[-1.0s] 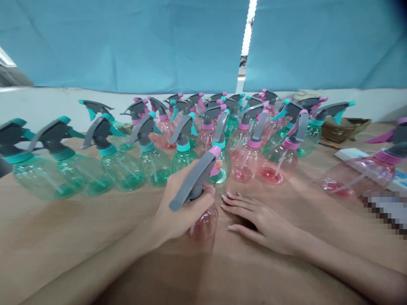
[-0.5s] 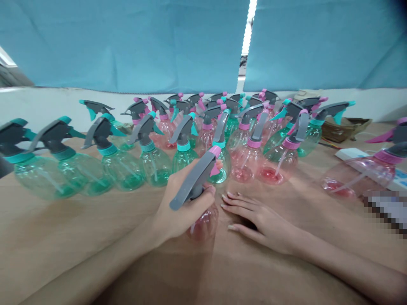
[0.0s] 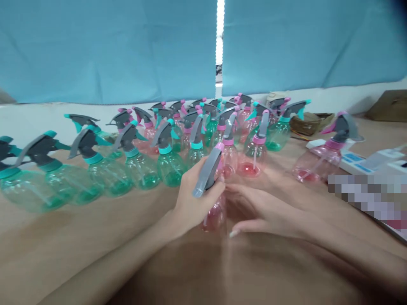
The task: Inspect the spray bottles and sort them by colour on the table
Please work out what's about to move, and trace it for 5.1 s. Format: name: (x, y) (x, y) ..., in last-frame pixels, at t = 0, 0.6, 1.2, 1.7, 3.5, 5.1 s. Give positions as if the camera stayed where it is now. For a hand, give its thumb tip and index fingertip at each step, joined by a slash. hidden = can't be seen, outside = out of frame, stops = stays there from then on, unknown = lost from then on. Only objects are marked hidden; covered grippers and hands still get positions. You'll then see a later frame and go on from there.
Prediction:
pink spray bottle: (213, 195) (313, 173) (294, 148) (289, 143) (281, 149) (281, 149)
pink spray bottle: (324, 155) (324, 155) (324, 155) (324, 155) (215, 211) (181, 209)
left hand: (219, 179)/(219, 178) (328, 171)/(304, 138) (271, 195)/(272, 193) (282, 195)/(284, 194) (234, 197)/(224, 163) (187, 202)/(194, 189)
right hand: (231, 233)/(220, 187) (290, 188)/(291, 168) (280, 154)/(289, 139) (277, 151)/(285, 132) unknown

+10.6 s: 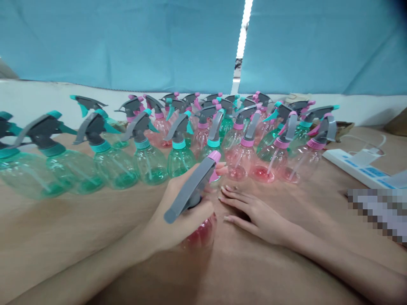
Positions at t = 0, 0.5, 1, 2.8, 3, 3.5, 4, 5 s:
left hand: (204, 202)/(215, 190) (210, 199)/(212, 190) (215, 190)/(214, 190) unknown

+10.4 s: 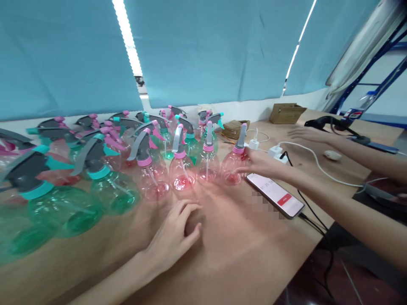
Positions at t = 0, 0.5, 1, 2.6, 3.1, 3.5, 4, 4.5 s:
right hand: (234, 170)/(234, 154) (232, 162)/(229, 147) (232, 164)/(234, 143) outside unknown

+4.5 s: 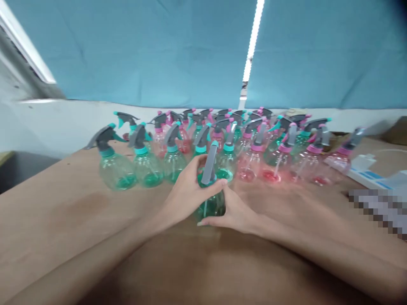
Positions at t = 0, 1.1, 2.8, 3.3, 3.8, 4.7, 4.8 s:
green spray bottle: (211, 191) (227, 190) hidden (233, 188) (231, 188) stops
left hand: (224, 179)/(215, 160) (236, 172)/(241, 165) unknown
right hand: (199, 225)/(205, 181) (244, 228)/(231, 197) (246, 224)/(235, 195) (246, 216)/(236, 193) (248, 208)/(241, 190) stops

